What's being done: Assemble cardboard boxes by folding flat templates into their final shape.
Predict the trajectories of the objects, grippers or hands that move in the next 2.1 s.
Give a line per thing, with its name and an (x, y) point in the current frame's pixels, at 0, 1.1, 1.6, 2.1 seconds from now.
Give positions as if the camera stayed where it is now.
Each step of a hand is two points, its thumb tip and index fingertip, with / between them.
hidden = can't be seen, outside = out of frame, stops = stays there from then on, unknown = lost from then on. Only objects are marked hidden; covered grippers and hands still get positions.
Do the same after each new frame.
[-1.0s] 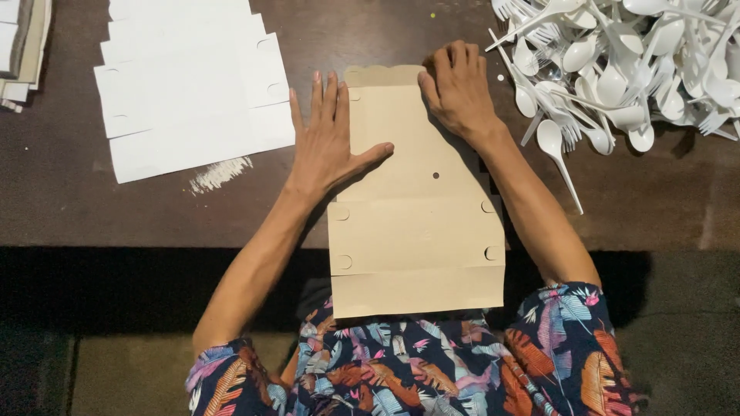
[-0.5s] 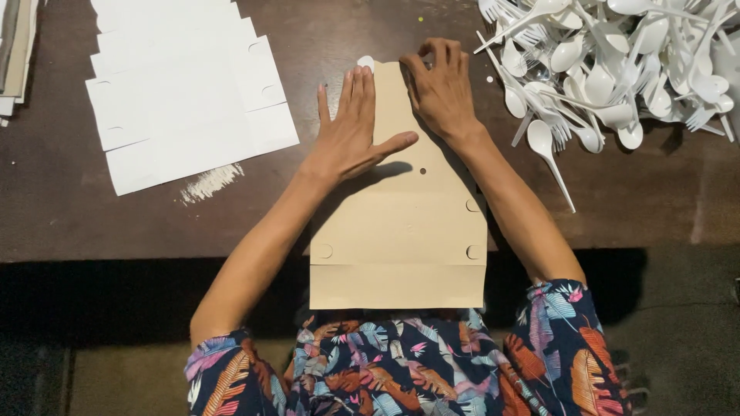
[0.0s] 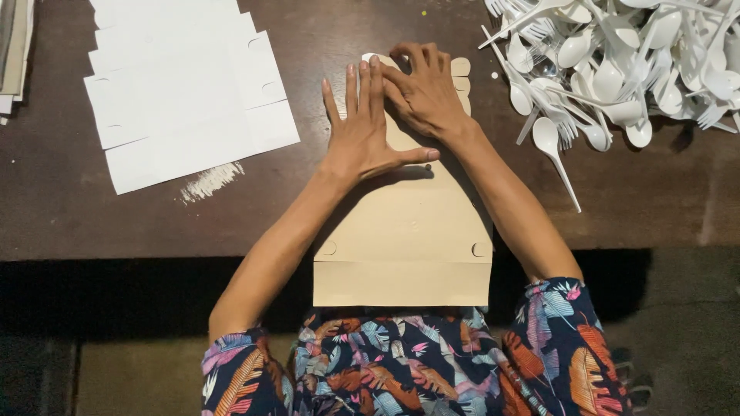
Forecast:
left hand: (437, 157)/(378, 64) (368, 108)/(349, 48) (371, 86)/(343, 28) (364, 158)/(339, 111)
right hand: (382, 83)/(373, 67) (378, 86)/(371, 48) (379, 89)/(372, 52) (375, 90)/(368, 54)

